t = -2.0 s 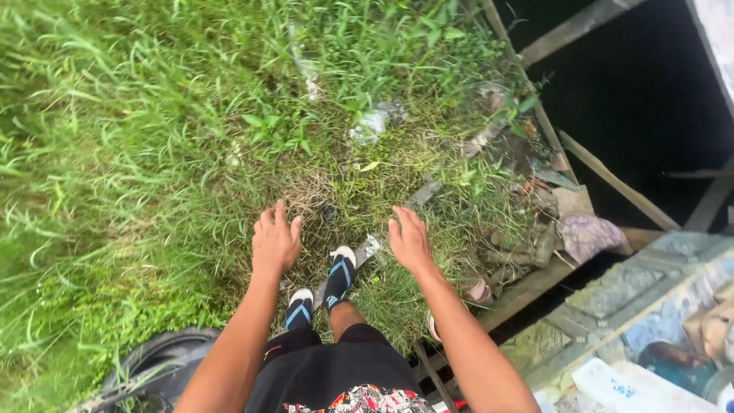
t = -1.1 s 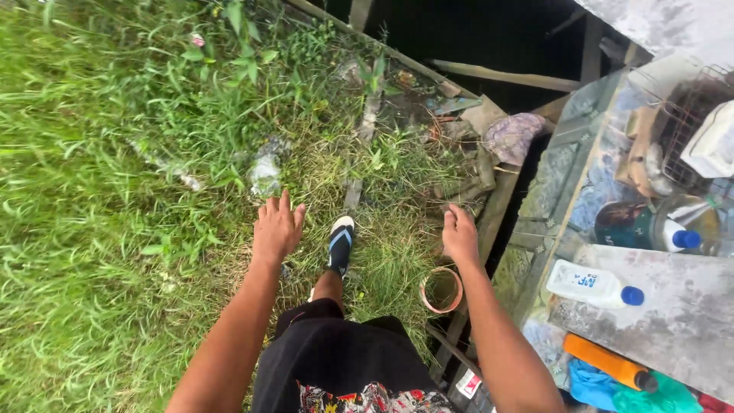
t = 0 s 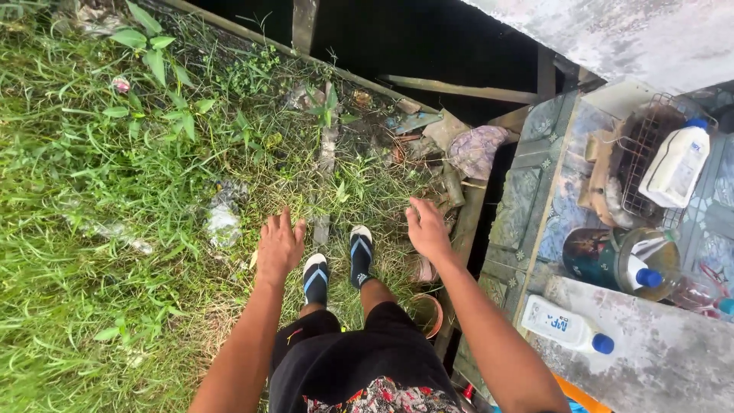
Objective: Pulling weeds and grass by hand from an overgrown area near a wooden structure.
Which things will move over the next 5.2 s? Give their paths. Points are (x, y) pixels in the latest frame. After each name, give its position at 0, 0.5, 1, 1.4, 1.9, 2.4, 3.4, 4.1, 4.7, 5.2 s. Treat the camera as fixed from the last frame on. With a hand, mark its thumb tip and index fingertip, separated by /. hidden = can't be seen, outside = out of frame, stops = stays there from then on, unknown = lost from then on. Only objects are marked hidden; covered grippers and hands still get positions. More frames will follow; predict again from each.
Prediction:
broad-leaved vine sprig: (326, 110) (326, 110) (326, 110) (326, 110) (371, 154) (442, 122) (449, 158) stops
thin grass tuft: hidden hidden hidden hidden hidden hidden (301, 131) (379, 120) hidden hidden
handful of grass blades: hidden hidden hidden hidden hidden hidden hidden (285, 135) (284, 119) (320, 157)
left hand: (300, 220)/(286, 211) (336, 185)/(320, 178) (333, 177)/(327, 171) (315, 180)/(314, 183) (308, 168)/(307, 173) (298, 169)/(297, 170) (301, 147)/(298, 151) (301, 149)/(296, 139) (288, 130)/(283, 130) (315, 167)/(310, 169)
right hand: (408, 208)/(410, 199) (405, 178)/(405, 170) (376, 161)/(375, 150) (351, 164)/(348, 158) (334, 158)/(341, 167) (390, 147)/(388, 142) (312, 160)/(311, 137) (377, 134)/(381, 140) (328, 156)/(327, 139) (326, 139)/(323, 136)

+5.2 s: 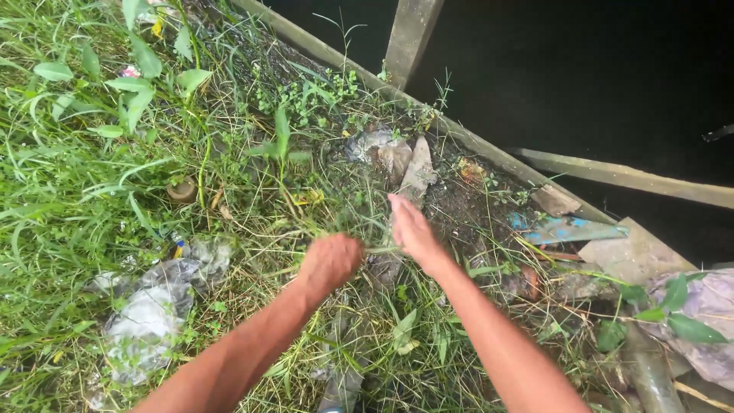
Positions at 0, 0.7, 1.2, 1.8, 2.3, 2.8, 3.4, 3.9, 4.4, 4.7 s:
handful of grass blades: (369, 243) (344, 193) (470, 278) (470, 278) (470, 278) (470, 278) (470, 278) (470, 278) hidden hidden
left hand: (355, 256)/(345, 258) (347, 222)/(343, 238) (357, 208)/(352, 223) (255, 185)/(277, 212) (398, 225)/(391, 234) (393, 239)/(394, 235) (317, 224)/(312, 197) (350, 209)/(347, 216) (421, 248)/(419, 256) (350, 234)/(339, 214)
right hand: (391, 200)/(386, 199) (338, 202)/(317, 211) (451, 243)/(462, 216) (258, 217)/(253, 223) (443, 209)/(448, 188) (494, 251)/(527, 219) (394, 207)/(401, 202) (524, 253)/(534, 249) (466, 225)/(465, 220) (456, 249)/(465, 222)

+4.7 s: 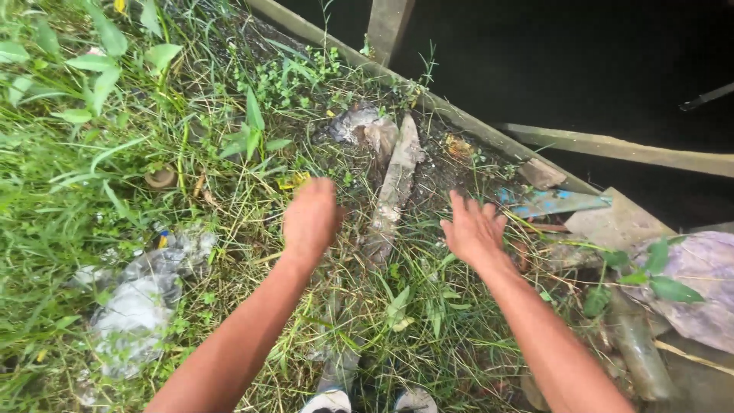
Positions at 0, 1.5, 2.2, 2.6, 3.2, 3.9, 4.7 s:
left hand: (339, 214)/(327, 194) (316, 203)/(308, 191) (311, 214)/(302, 233) (346, 202)/(331, 204) (363, 185)/(375, 177) (388, 242)/(397, 242) (311, 242)/(307, 237)
right hand: (446, 223)/(455, 196) (441, 227)/(450, 203) (404, 158)/(417, 141) (411, 177)/(414, 159) (487, 220)/(492, 191) (461, 206)/(460, 187) (366, 220)/(362, 210)

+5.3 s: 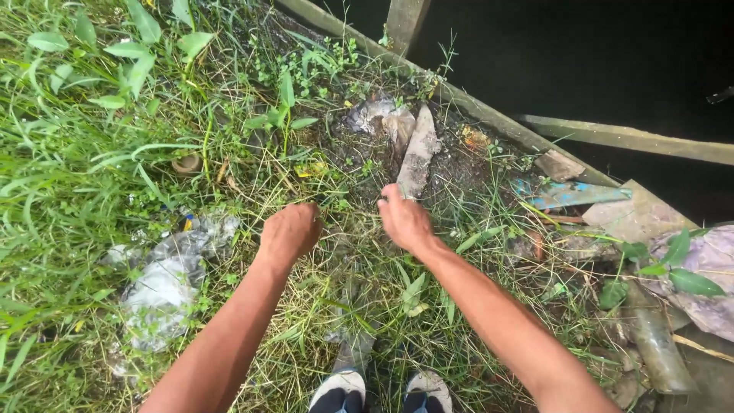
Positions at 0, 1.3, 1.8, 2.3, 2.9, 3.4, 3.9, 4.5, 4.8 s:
left hand: (319, 227)/(314, 224) (288, 186)/(252, 178) (367, 176)/(362, 193) (436, 164)/(428, 186) (314, 163)/(295, 147) (372, 142)/(369, 152) (339, 202)/(336, 156) (351, 199)/(353, 208) (382, 203)/(384, 217)
right hand: (384, 202)/(383, 198) (410, 177)/(408, 153) (408, 145)/(406, 133) (422, 166)/(402, 179) (452, 181)/(463, 156) (425, 177)/(418, 152) (476, 180)/(487, 158) (423, 180)/(423, 151) (401, 171)/(396, 153)

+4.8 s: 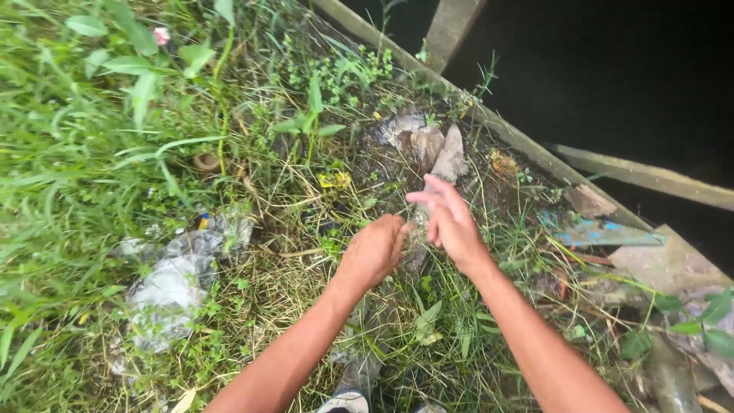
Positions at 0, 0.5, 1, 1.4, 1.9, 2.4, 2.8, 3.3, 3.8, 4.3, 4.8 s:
leafy weed with long stem: (161, 69) (161, 69) (161, 69) (161, 69) (161, 69) (161, 69) (248, 97) (266, 130) (255, 111) (255, 111) (304, 136)
long grass strands: hidden hidden (187, 132) (233, 198) hidden hidden hidden hidden hidden hidden hidden
left hand: (404, 229)/(403, 244) (322, 229)/(324, 232) (218, 147)/(193, 145) (288, 219)/(299, 235) (298, 257)/(289, 246) (228, 183)/(236, 207) (345, 212)/(345, 246) (273, 279)/(304, 308) (271, 268)/(278, 267) (344, 229)/(334, 194) (323, 233)/(315, 237)
right hand: (429, 200)/(424, 178) (416, 231)/(414, 206) (341, 205)/(332, 183) (393, 209)/(385, 195) (354, 228)/(350, 224) (340, 225)/(331, 216) (416, 186)/(407, 180) (302, 209)/(302, 212) (354, 196)/(345, 201) (467, 212)/(473, 192) (452, 201)/(452, 179)

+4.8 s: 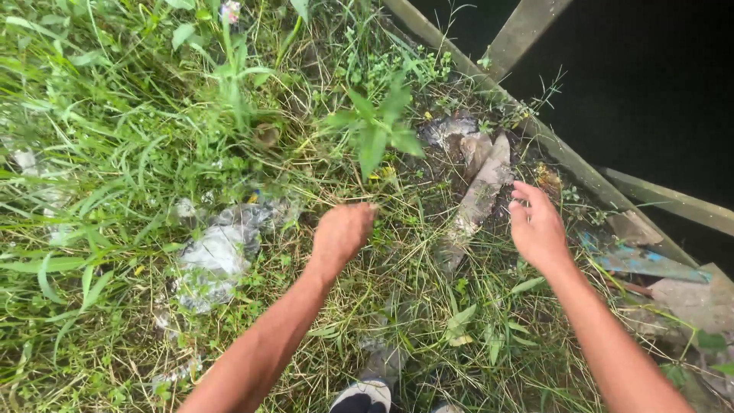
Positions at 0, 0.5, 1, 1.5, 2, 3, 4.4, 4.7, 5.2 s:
leafy weed with long stem: (376, 124) (391, 121) (395, 132) (441, 169) stops
tangled grass clump: hidden (461, 254) (405, 238) (573, 253) (633, 287) hidden hidden hidden hidden
left hand: (371, 222)/(362, 225) (459, 269)/(447, 285) (443, 294)/(429, 308) (419, 263)/(433, 226) (393, 187)/(403, 188) (347, 179)/(351, 171) (375, 187)/(381, 180) (378, 196)/(382, 181) (362, 216)/(366, 210)
right hand: (515, 206)/(515, 184) (486, 207)/(473, 195) (395, 198)/(387, 210) (616, 235)/(611, 249) (668, 289)/(687, 289) (601, 248)/(592, 276) (585, 218)/(597, 204) (607, 282)/(617, 264) (471, 188)/(461, 162)

